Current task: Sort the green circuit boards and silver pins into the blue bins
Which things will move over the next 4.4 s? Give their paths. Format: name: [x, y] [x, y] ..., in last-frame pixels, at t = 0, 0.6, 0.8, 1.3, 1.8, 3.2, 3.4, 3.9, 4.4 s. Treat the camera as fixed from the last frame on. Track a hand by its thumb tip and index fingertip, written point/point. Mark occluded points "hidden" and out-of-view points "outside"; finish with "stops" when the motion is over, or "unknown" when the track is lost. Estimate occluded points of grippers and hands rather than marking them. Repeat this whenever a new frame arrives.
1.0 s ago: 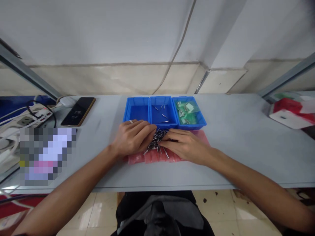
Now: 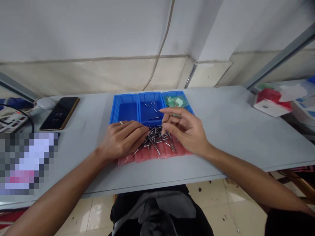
small silver pin: hidden [152, 129] [153, 128] [156, 116] hidden hidden hidden hidden hidden
left hand: [146, 135]/[148, 130] [145, 132]/[146, 129] [147, 134]/[147, 131] [139, 129]/[142, 126] [140, 130]/[142, 129] [146, 135]/[146, 132] [146, 134]/[145, 131] [145, 134]/[145, 132] [144, 132]/[146, 127]
right hand: [165, 128]/[160, 112] [160, 134]/[156, 130] [162, 132]/[159, 129] [166, 122]/[159, 115] [157, 141]/[150, 140] [161, 133]/[159, 130] [163, 129]/[161, 126] [162, 131]/[160, 127] [160, 137]/[152, 132]

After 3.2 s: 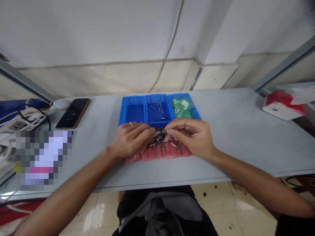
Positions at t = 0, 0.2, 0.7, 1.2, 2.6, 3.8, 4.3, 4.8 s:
small silver pin: hidden hidden hidden hidden hidden [162, 129] [162, 114] hidden
right hand: [169, 133]/[167, 130] [170, 130]/[169, 127] [169, 131]/[168, 128] [167, 138]/[159, 133] [170, 128]/[165, 129] [169, 134]/[166, 131] [175, 119]/[169, 114] [165, 138]/[156, 136]

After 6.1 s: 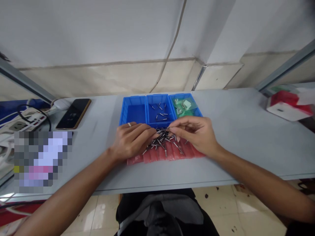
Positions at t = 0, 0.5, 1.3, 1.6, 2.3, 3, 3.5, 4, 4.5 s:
right hand: [171, 130]/[171, 127] [171, 135]/[168, 131] [170, 135]/[161, 129] [168, 139]/[157, 136] [173, 132]/[173, 129] [171, 132]/[171, 130] [167, 138]/[161, 136] stops

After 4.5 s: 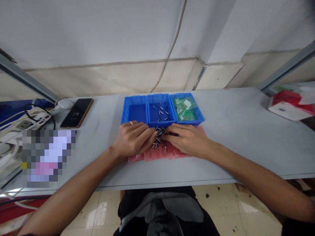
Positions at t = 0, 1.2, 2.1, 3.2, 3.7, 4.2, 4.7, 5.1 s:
small silver pin: hidden hidden [164, 137] [163, 128] hidden hidden hidden hidden
left hand: [154, 134]/[153, 134] [154, 134]/[152, 135] [159, 140]/[161, 135] [154, 135]/[153, 133] [152, 132]/[152, 132] [152, 133]/[151, 133] [156, 136]/[158, 132] [155, 134]/[156, 130]
right hand: [169, 138]/[161, 137] [173, 132]/[163, 131] [167, 140]/[168, 134] [172, 128]/[170, 126] [168, 139]/[161, 136] [170, 134]/[162, 135] [173, 131]/[169, 128] [173, 132]/[170, 129]

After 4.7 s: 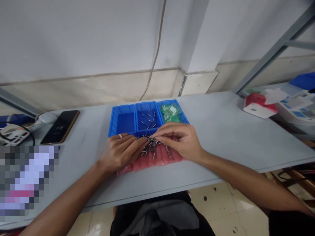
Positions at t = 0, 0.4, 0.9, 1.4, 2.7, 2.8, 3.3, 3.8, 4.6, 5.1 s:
small silver pin: hidden hidden hidden hidden [150, 143] [148, 141] [149, 124] hidden hidden hidden
left hand: [144, 143]/[145, 140] [143, 142]/[143, 138] [144, 145]/[143, 141] [136, 144]/[141, 140] [144, 146]/[146, 143] [144, 145]/[144, 142] [140, 143]/[140, 143] [142, 143]/[140, 144] [145, 144]/[145, 140] [144, 145]/[142, 142]
right hand: [157, 138]/[153, 136] [158, 139]/[155, 136] [157, 139]/[155, 136] [155, 147]/[146, 143] [152, 146]/[152, 140] [153, 144]/[153, 141] [161, 126]/[157, 122] [155, 145]/[147, 144] [156, 143]/[153, 141] [157, 142]/[155, 138]

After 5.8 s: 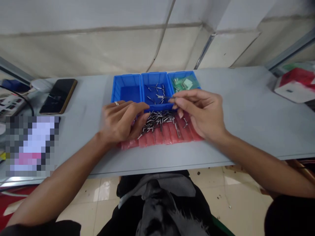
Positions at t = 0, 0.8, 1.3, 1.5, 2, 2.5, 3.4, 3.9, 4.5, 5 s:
left hand: [146, 114]/[148, 109] [145, 114]/[146, 111] [145, 114]/[146, 111] [144, 114]/[146, 112] [145, 115]/[147, 112] [145, 114]/[146, 112] [153, 122]/[153, 115] [152, 120]/[149, 117] [144, 114]/[143, 117] [145, 115]/[142, 119]
right hand: [177, 101]/[173, 95] [163, 123]/[154, 122] [163, 126]/[154, 123] [163, 125]/[154, 124] [161, 129]/[154, 125] [160, 135]/[150, 127] [170, 118]/[165, 116] [171, 116]/[169, 113] [163, 127]/[154, 124] [165, 120]/[157, 121]

